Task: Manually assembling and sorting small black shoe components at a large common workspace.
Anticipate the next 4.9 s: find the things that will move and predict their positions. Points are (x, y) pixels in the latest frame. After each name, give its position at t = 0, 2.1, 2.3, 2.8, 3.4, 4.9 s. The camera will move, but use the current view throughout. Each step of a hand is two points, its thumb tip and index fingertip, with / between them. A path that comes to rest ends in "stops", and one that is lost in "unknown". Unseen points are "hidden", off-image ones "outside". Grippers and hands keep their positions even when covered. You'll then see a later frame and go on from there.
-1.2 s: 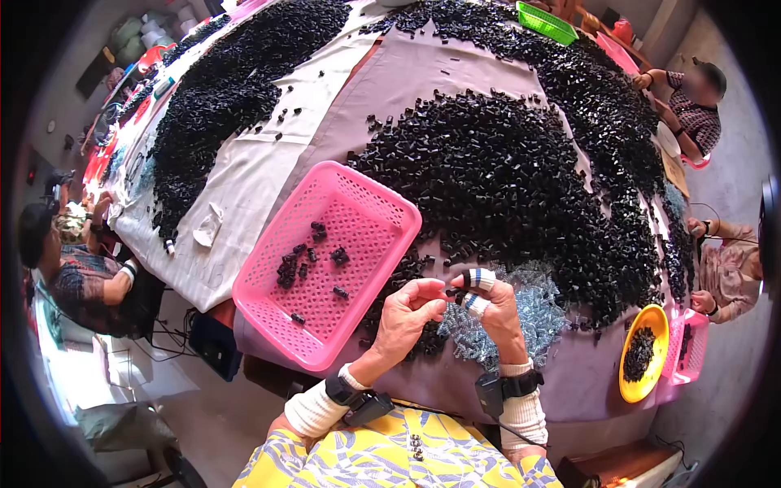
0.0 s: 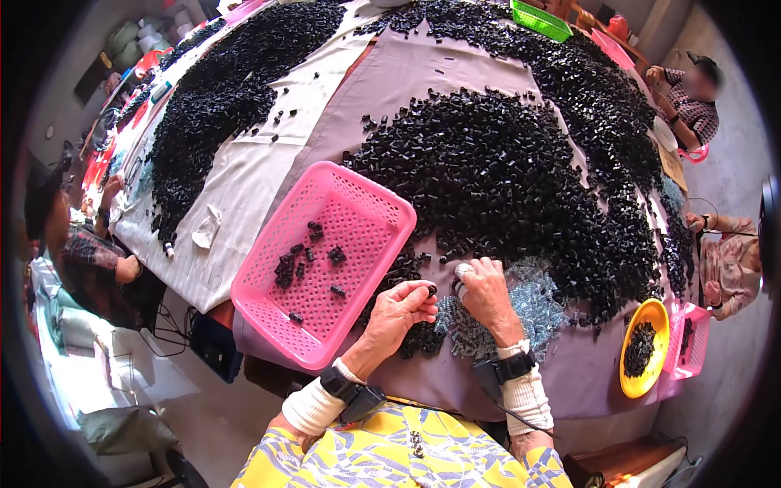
small black plastic piece: (432, 290) (426, 284) (434, 285) (433, 288) (443, 293) (458, 292)
small black plastic piece: hidden (442, 293) (443, 300) (457, 300) (454, 298) (465, 299)
left hand: (420, 288)/(430, 285) (425, 289)/(428, 281) (432, 291)/(436, 282) (432, 295)/(435, 283) (442, 299)/(444, 285) (449, 300)/(459, 282)
right hand: (468, 281)/(462, 274) (451, 292)/(448, 283) (447, 307)/(447, 288) (458, 305)/(456, 280) (463, 313)/(456, 295) (470, 314)/(471, 288)

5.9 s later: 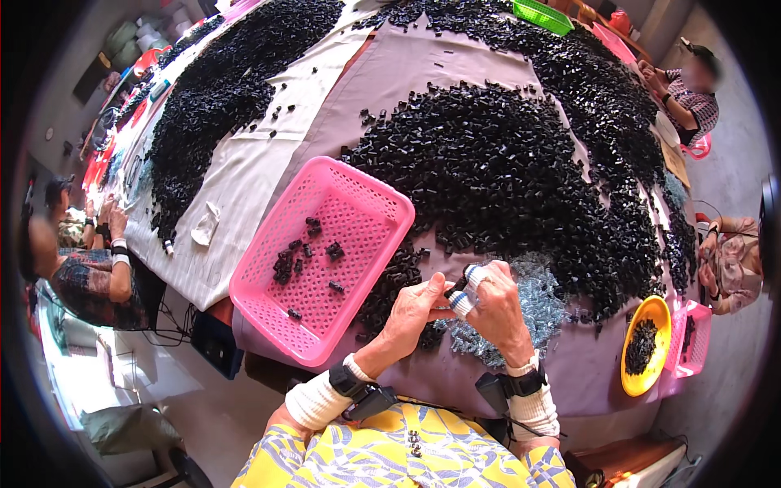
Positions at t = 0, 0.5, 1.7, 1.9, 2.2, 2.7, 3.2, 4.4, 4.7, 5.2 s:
small black plastic piece: hidden hidden hidden hidden (462, 289) (473, 281) (472, 276) (469, 273) (471, 278) (457, 286)
left hand: (436, 275)/(454, 288) (422, 292)/(436, 294) (431, 292)/(433, 287) (433, 291)/(433, 286) (448, 291)/(452, 290) (456, 285)/(461, 288) (461, 279)/(464, 279) (450, 270)/(459, 269) (452, 293)/(455, 266) (449, 294)/(450, 271)
right hand: (457, 296)/(470, 286) (449, 298)/(453, 279) (482, 267)/(476, 258) (473, 276)/(473, 267) (467, 297)/(459, 284) (477, 287)/(470, 272) (474, 276)/(471, 265) (471, 279)/(470, 265) (475, 281)/(473, 266) (463, 290)/(461, 274)

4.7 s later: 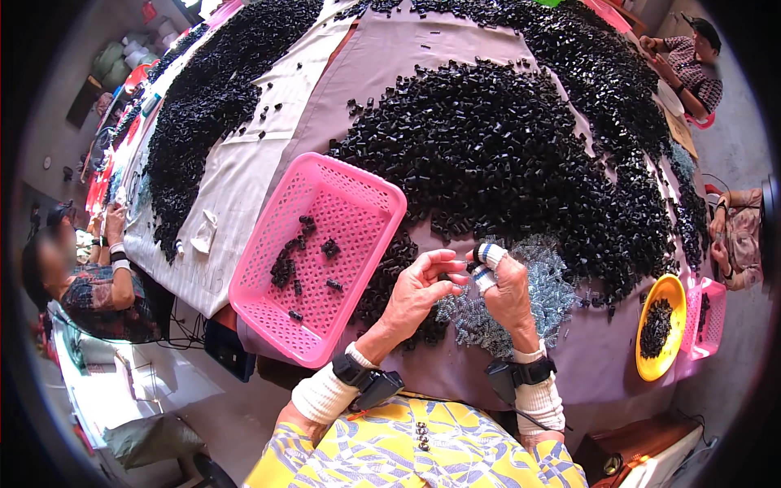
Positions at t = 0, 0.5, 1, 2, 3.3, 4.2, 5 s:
small black plastic piece: (472, 266) (458, 276) (446, 274) (449, 289) (444, 305) (383, 274) (423, 276)
left hand: (453, 284)/(454, 254) (450, 284)/(449, 260) (430, 265)/(438, 261) (445, 295)/(450, 284) (440, 304)/(444, 293) (384, 283)/(385, 268) (424, 284)/(427, 273)
right hand: (476, 269)/(474, 254) (465, 279)/(461, 263) (460, 282)/(455, 268) (464, 302)/(459, 288) (453, 310)/(448, 293) (468, 259)/(458, 246) (453, 263)/(451, 252)

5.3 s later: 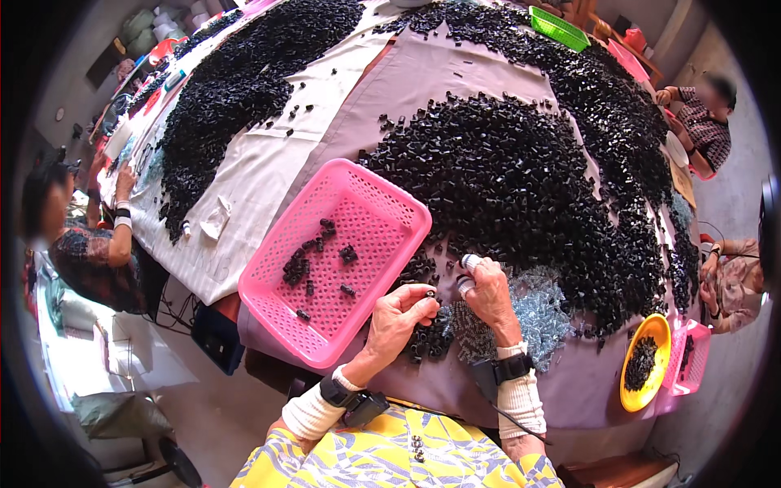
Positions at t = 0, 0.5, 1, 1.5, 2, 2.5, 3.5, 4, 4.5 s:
small black plastic piece: (431, 294) (434, 289) (441, 290) (441, 291) (458, 295) (464, 299) stops
small black plastic piece: hidden hidden (454, 307) (455, 307) (475, 303) (469, 306) stops
left hand: (431, 300)/(433, 290) (435, 297)/(438, 289) (441, 295)/(444, 287) (443, 296)/(446, 286) (457, 304)/(461, 291) (455, 307)/(466, 290) (459, 305)/(469, 284) (453, 306)/(463, 289) (461, 297)/(468, 290)
right hand: (466, 281)/(464, 267) (457, 283)/(461, 269) (456, 316)/(457, 298) (458, 314)/(459, 293) (473, 309)/(479, 290) (476, 317)/(477, 296) (472, 320)/(477, 294) (471, 319)/(473, 299) (465, 306)/(471, 287)

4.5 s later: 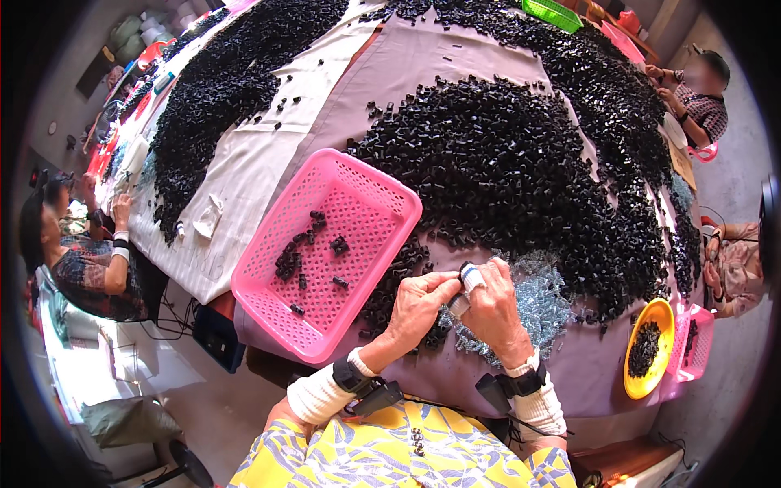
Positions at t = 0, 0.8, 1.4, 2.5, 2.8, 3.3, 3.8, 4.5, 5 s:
small black plastic piece: hidden hidden hidden (474, 287) (479, 291) (476, 281) (477, 282) (461, 285) (456, 285)
left hand: (456, 285)/(464, 278) (411, 285)/(428, 285) (422, 289)/(431, 285) (451, 288)/(453, 287) (459, 289)/(465, 291) (466, 281)/(470, 282) (466, 279)/(465, 278) (467, 291)/(470, 268) (465, 290)/(463, 279)
right hand: (462, 294)/(466, 275) (471, 299)/(476, 271) (455, 259)/(462, 252) (479, 292)/(480, 284) (483, 287)/(482, 278) (481, 284)/(479, 284) (482, 284)/(481, 287) (491, 286)/(489, 280) (478, 293)/(480, 282)

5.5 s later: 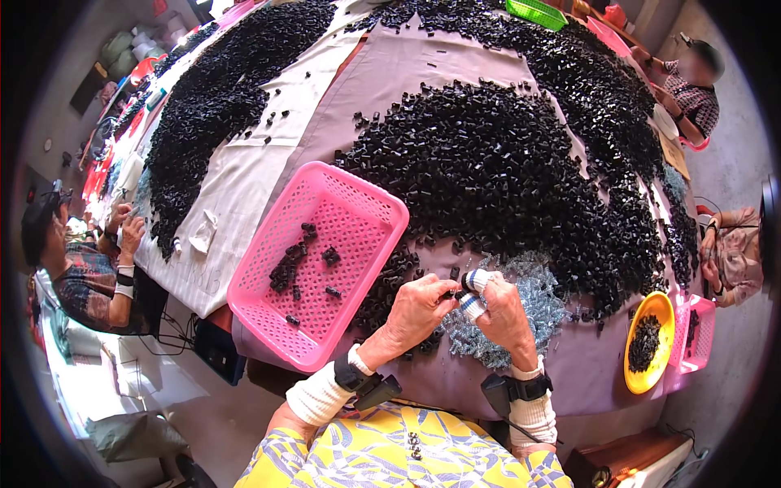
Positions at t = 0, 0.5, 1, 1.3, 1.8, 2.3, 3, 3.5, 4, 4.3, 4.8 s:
small black plastic piece: (451, 294) (452, 301) (416, 301) (411, 296) (426, 287) (432, 281) (451, 283) (447, 286) stops
small black plastic piece: hidden hidden hidden hidden (441, 306) (451, 292) (458, 286) (454, 293) stops
left hand: (448, 300)/(456, 283) (447, 307)/(452, 291) (419, 309)/(418, 297) (416, 303)/(414, 292) (430, 295)/(429, 286) (437, 288)/(436, 277) (450, 292)/(451, 276) (441, 294)/(449, 273) (440, 289)/(450, 270) (439, 294)/(447, 275) (439, 293)/(443, 276)
right hand: (465, 306)/(464, 283) (463, 304)/(465, 292) (456, 276)/(452, 265) (430, 272)/(424, 264) (450, 309)/(443, 293) (455, 301)/(452, 284) (465, 297)/(462, 275) (464, 304)/(460, 286) (461, 306)/(462, 278) (460, 303)/(459, 281) (460, 303)/(460, 286)

